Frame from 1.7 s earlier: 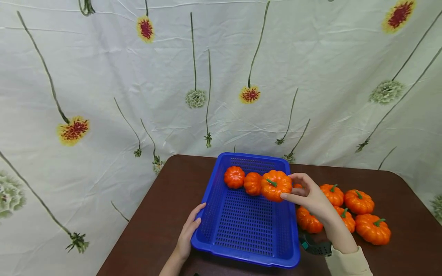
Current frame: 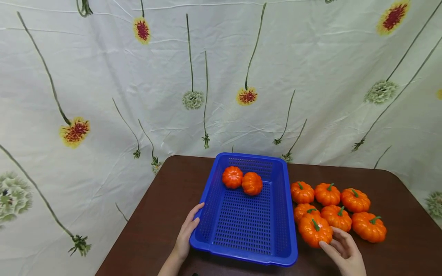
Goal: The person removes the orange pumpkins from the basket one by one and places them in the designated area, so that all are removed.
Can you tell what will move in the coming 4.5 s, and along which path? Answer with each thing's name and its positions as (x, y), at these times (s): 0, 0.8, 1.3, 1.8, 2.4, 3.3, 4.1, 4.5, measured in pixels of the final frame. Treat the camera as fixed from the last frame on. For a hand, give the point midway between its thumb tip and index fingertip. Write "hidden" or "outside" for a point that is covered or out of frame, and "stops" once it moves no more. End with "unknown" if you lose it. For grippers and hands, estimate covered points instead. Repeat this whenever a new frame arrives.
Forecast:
small orange pumpkin: (315, 230) (314, 246) (315, 249) (312, 239) stops
right hand: (316, 232) (314, 243) (316, 244) (317, 243) (325, 231) (301, 181) (259, 161) (244, 160)

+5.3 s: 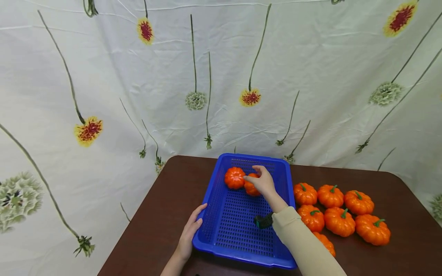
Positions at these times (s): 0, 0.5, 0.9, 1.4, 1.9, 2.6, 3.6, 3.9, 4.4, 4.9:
small orange pumpkin: (252, 185) (253, 185) (253, 186) (253, 185) (252, 184) (259, 177) (297, 186) (316, 197) (340, 217) (354, 234)
right hand: (240, 171) (243, 176) (241, 180) (242, 179) (242, 178) (250, 169) (291, 178) (311, 188) (336, 209) (345, 228)

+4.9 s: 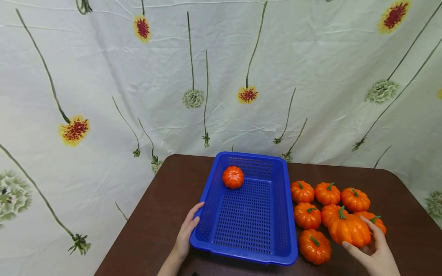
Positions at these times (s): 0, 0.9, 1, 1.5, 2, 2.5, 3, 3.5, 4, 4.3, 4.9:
small orange pumpkin: (349, 230) (351, 251) (350, 252) (348, 250) stops
right hand: (341, 225) (345, 248) (344, 248) (342, 246) (345, 245) (346, 227) (334, 202) (309, 178) (277, 165) (260, 160) (240, 160)

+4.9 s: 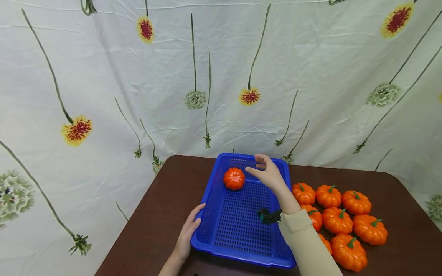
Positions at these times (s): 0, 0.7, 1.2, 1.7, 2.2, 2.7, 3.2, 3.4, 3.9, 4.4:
small orange pumpkin: (234, 179) (234, 179) (234, 179) (234, 179) (233, 181) (232, 182) (231, 184) (230, 184) (235, 180) (244, 169)
right hand: (242, 161) (236, 172) (232, 177) (230, 179) (230, 182) (230, 183) (227, 183) (227, 183) (232, 177) (242, 167)

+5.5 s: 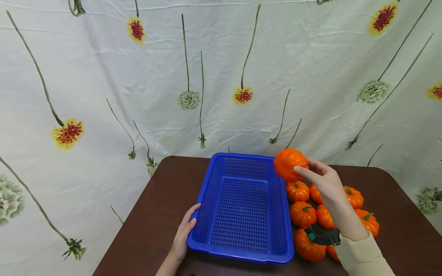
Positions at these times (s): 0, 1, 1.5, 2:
small orange pumpkin: (291, 165) (375, 205) hidden hidden
right hand: (290, 163) (374, 203) unknown

